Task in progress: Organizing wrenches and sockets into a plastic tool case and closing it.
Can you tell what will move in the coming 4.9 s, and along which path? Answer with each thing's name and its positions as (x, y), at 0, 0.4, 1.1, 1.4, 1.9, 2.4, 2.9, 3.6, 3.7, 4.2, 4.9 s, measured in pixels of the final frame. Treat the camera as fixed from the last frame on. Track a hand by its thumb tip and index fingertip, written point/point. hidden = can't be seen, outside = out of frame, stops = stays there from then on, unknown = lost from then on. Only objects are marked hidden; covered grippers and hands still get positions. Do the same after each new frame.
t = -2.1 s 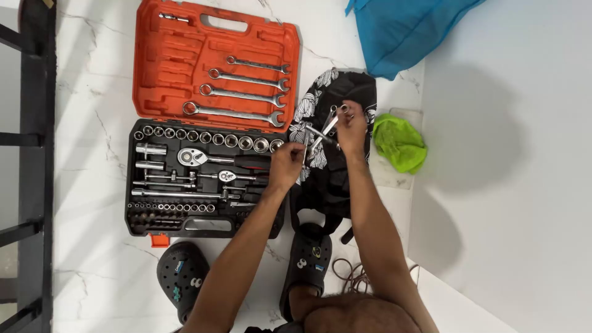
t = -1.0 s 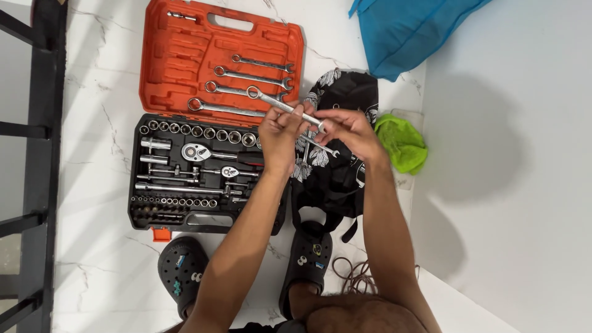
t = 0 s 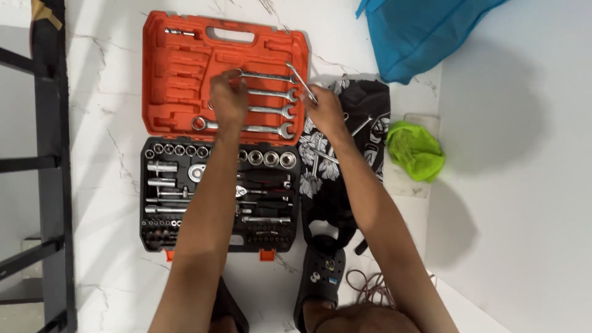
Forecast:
silver combination wrench: (303, 85) (287, 73) (285, 67) (268, 70) (258, 75) (261, 76) (262, 78) stops
silver combination wrench: (266, 77) (267, 74) (254, 79) (237, 104) (226, 112) (216, 72) (216, 71) (225, 102) (235, 100) (266, 101) (266, 88)
left hand: (242, 80)/(236, 72) (241, 74)/(238, 72) (224, 67)/(230, 61) (206, 58)/(230, 60) (226, 63)/(227, 71) (234, 69)/(227, 70) (236, 72)/(228, 71) (218, 53)/(214, 64) (205, 53)/(217, 66) (218, 86)/(235, 77) (239, 82)/(235, 77)
right hand: (300, 95)/(303, 94) (297, 86)/(297, 75) (278, 88)/(283, 83) (279, 85)/(270, 63) (285, 87)/(281, 73) (287, 84)/(286, 71) (292, 87)/(290, 80) (285, 89)/(285, 69) (282, 101)/(281, 85) (310, 98)/(298, 96) (292, 99)/(292, 84)

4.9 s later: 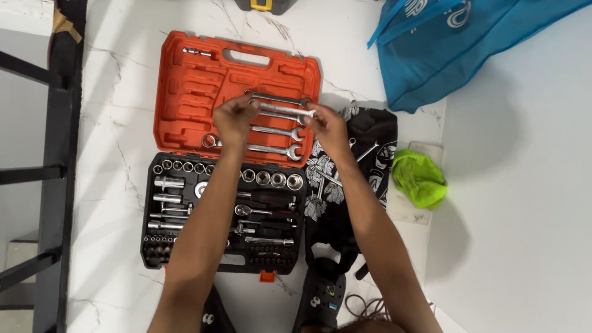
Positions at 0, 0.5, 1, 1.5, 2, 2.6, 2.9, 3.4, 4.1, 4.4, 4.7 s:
orange and black plastic tool case: (231, 158) (231, 158) (231, 158) (231, 158) (233, 163) (234, 165) (234, 166) (238, 164) (242, 162) (250, 144) (239, 148)
silver combination wrench: (282, 109) (288, 71) (286, 70) (277, 72) (258, 161) stops
left hand: (255, 102)/(252, 96) (258, 83)/(255, 79) (257, 83)/(255, 79) (252, 89)/(251, 78) (231, 179)/(228, 164) (164, 208)/(152, 200) (154, 208)/(151, 202) (155, 204)/(156, 194) (158, 192)/(160, 182) (158, 151)/(162, 143) (193, 195)/(178, 186)
right hand: (305, 121)/(305, 107) (313, 96)/(308, 82) (317, 106)/(311, 80) (316, 118)/(299, 83) (289, 177)/(291, 159) (296, 189)/(298, 168) (300, 185)/(304, 167) (305, 186)/(307, 169) (305, 190)/(309, 173) (306, 185)/(310, 168) (299, 190)/(294, 165)

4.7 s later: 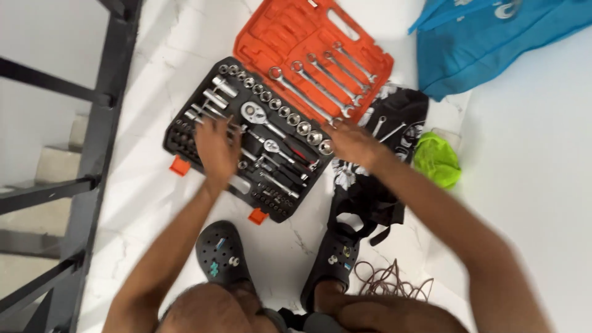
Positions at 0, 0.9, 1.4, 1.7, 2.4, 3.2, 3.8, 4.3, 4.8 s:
orange and black plastic tool case: (283, 95) (287, 84) (296, 86) (295, 86) (306, 65) (295, 65) (284, 95) (281, 88) (275, 89)
black cloth bag with white floral print: (377, 157) (377, 157) (377, 157) (381, 173) (414, 180) (405, 178) stops
left hand: (238, 129)/(228, 117) (209, 159)/(213, 150) (218, 150)/(195, 145) (211, 156)/(195, 142) (200, 101)/(193, 83) (222, 138)/(211, 143) (200, 123)/(184, 112) (265, 147)/(214, 137) (254, 155)/(209, 139)
right hand: (330, 143)/(327, 121) (306, 131)/(320, 112) (335, 138)/(342, 127) (343, 146)/(360, 135) (373, 163)/(388, 146) (335, 132)/(329, 129) (264, 165)/(271, 166) (301, 103)/(304, 80) (305, 89)/(306, 74)

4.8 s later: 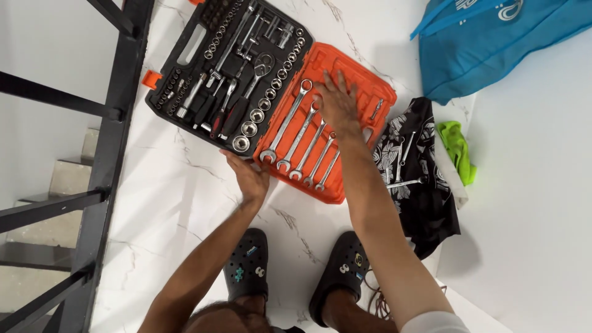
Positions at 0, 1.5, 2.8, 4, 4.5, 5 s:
orange and black plastic tool case: (284, 100) (306, 95) (313, 101) stops
small silver combination wrench: (403, 184) (403, 184) (388, 178) (408, 151) (431, 149) (411, 156)
left hand: (265, 165)/(220, 151) (244, 104)/(229, 62) (384, 145)/(409, 131) (366, 183)/(370, 169) (390, 162)/(389, 144) (383, 160)/(386, 148)
right hand: (313, 98)/(314, 83) (352, 114)/(352, 113) (396, 170)/(414, 160) (411, 152)/(408, 154) (427, 154)/(425, 152) (421, 163)/(418, 152)

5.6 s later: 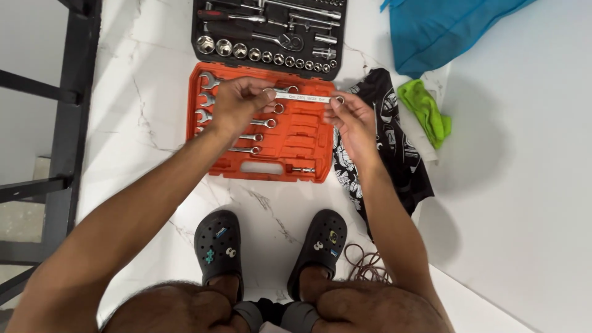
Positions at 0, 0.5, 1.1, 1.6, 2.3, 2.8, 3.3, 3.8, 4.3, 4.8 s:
small silver combination wrench: (303, 97) (307, 101) (300, 126) (298, 136) (301, 141) (337, 151) (343, 152) (340, 143) (336, 151) (313, 149)
left hand: (271, 92)/(273, 88) (272, 96)/(275, 90) (271, 125)/(272, 121) (270, 135)/(269, 130) (274, 146)/(275, 143) (259, 136)/(257, 132) (195, 133)/(189, 130) (197, 136)/(189, 136) (241, 124)/(244, 115) (293, 136)/(295, 136)
right hand: (336, 102)/(332, 95) (336, 106)/(335, 96) (325, 128)/(323, 120) (322, 139)/(319, 132) (329, 138)/(325, 130) (335, 131)/(330, 138) (331, 150)/(336, 150) (330, 141)/(338, 145) (331, 133)/(322, 132) (312, 139)/(312, 115)

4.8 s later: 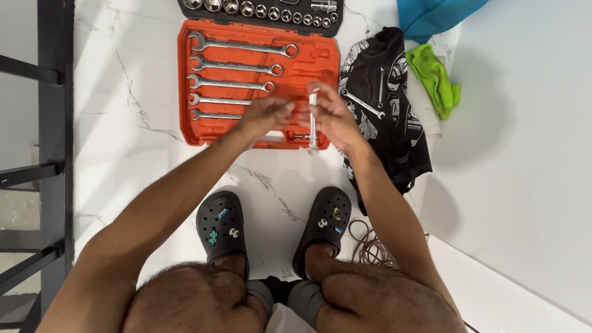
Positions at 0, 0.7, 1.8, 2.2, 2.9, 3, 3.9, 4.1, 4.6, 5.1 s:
small silver combination wrench: (313, 120) (303, 116) (301, 116) (299, 120) (300, 124) (300, 125) (302, 122) (306, 122) (314, 118) (314, 118)
small silver combination wrench: (364, 104) (364, 104) (364, 104) (364, 104) (364, 104) (364, 104) (364, 104) (364, 104) (361, 98) (389, 75)
left hand: (291, 106)/(293, 106) (277, 116)/(279, 112) (276, 116)/(278, 113) (273, 118)/(274, 117) (267, 122)/(275, 123) (269, 122)/(275, 123) (276, 121)/(270, 122) (278, 119)/(273, 119) (313, 119)/(307, 118) (333, 87)/(333, 76)
right hand: (312, 109)/(310, 83) (330, 110)/(326, 109) (327, 116)/(324, 111) (325, 121)/(323, 117) (332, 124)/(324, 125) (331, 124)/(324, 125) (326, 126)/(321, 123) (335, 125)/(331, 120) (360, 115)/(364, 109) (363, 101)/(361, 93)

